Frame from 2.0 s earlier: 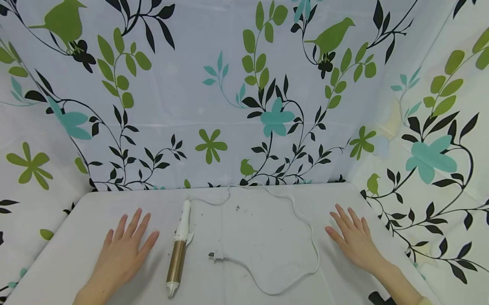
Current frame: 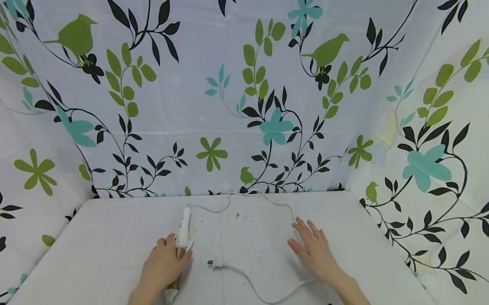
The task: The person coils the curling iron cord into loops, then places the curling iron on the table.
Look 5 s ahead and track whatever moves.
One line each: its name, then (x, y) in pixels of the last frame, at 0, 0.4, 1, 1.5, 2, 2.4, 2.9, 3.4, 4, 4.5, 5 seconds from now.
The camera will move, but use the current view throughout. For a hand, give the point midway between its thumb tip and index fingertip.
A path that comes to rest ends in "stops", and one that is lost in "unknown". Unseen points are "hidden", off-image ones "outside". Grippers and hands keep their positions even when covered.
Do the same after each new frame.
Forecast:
white and gold curling iron with cord: (181, 247) (183, 247) (181, 244) (177, 233) (183, 230) (192, 228) (203, 233) (207, 234) (204, 230) stops
left hand: (179, 244) (180, 247) (177, 245) (171, 237) (176, 235) (186, 235) (197, 237) (200, 237) (195, 233) (193, 231) (191, 230)
right hand: (286, 232) (270, 230) (261, 229) (261, 230) (263, 227) (264, 228) (263, 230) (260, 237) (253, 246) (249, 249) (249, 247)

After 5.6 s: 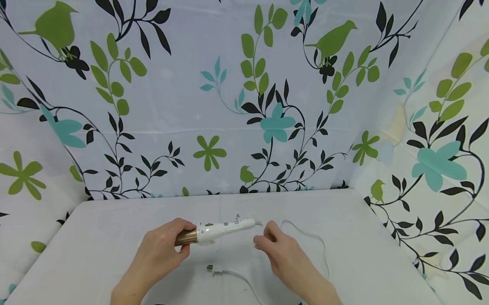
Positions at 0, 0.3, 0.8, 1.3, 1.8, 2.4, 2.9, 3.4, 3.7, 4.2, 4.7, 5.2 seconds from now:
white and gold curling iron with cord: (201, 235) (201, 236) (203, 243) (204, 244) (201, 241) (196, 238) (194, 236) (194, 236) (193, 236) (193, 238) (194, 239) (196, 241)
left hand: (186, 238) (186, 239) (188, 245) (191, 248) (190, 245) (185, 240) (183, 239) (183, 238) (182, 238) (183, 240) stops
right hand: (253, 246) (251, 237) (252, 227) (251, 222) (249, 223) (247, 232) (246, 240) (250, 250) (252, 253) (255, 250) (248, 239) (247, 235)

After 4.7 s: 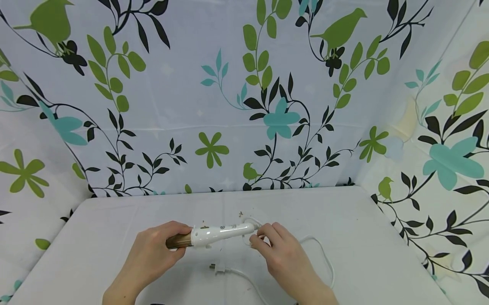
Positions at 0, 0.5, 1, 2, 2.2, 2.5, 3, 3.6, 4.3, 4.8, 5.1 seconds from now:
white and gold curling iron with cord: (196, 239) (198, 241) (200, 242) (204, 247) (204, 248) (205, 251) (206, 250) (204, 243) (200, 237) stops
left hand: (184, 240) (186, 243) (187, 244) (190, 249) (190, 249) (190, 252) (194, 252) (193, 247) (189, 240) stops
right hand: (250, 240) (249, 236) (250, 231) (255, 234) (258, 235) (258, 234) (254, 228) (252, 236) (244, 238) (240, 246) (246, 258)

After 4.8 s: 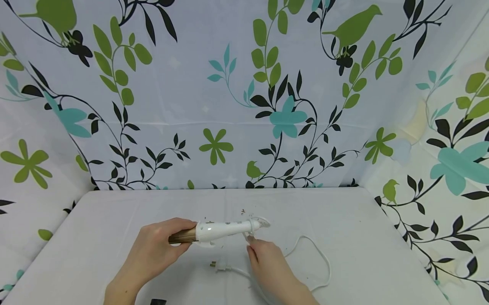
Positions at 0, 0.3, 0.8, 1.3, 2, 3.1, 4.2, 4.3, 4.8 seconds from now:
white and gold curling iron with cord: (200, 233) (200, 233) (200, 233) (199, 234) (202, 239) (206, 246) (204, 239) (205, 238) (204, 235)
left hand: (189, 236) (189, 236) (189, 236) (189, 235) (189, 239) (193, 246) (193, 241) (193, 240) (190, 236)
right hand: (243, 245) (248, 257) (256, 264) (257, 256) (255, 242) (258, 219) (253, 231) (252, 232) (245, 244)

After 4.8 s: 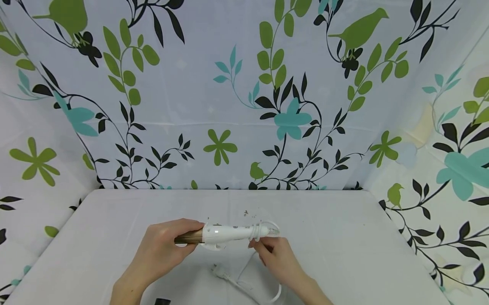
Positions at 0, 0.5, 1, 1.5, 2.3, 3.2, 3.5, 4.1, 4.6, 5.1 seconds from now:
white and gold curling iron with cord: (207, 235) (205, 234) (207, 233) (206, 233) (205, 232) (206, 233) (208, 234) (209, 238) (209, 243) (208, 247)
left hand: (194, 236) (192, 234) (194, 234) (194, 234) (193, 234) (192, 234) (194, 234) (196, 236) (194, 240) (195, 246)
right hand: (248, 245) (243, 252) (247, 255) (241, 261) (245, 272) (267, 230) (264, 218) (263, 211) (258, 217) (252, 228)

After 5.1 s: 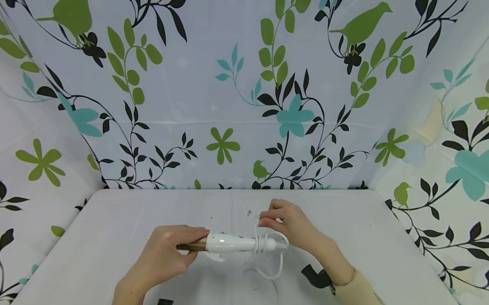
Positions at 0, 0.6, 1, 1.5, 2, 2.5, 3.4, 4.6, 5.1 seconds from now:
white and gold curling iron with cord: (211, 243) (209, 238) (213, 237) (214, 234) (214, 233) (213, 233) (212, 231) (215, 234) (212, 230)
left hand: (198, 242) (198, 238) (201, 236) (203, 234) (203, 233) (202, 233) (201, 231) (204, 233) (199, 230)
right hand: (256, 224) (255, 233) (258, 241) (256, 240) (248, 247) (241, 269) (232, 276) (256, 245) (253, 212)

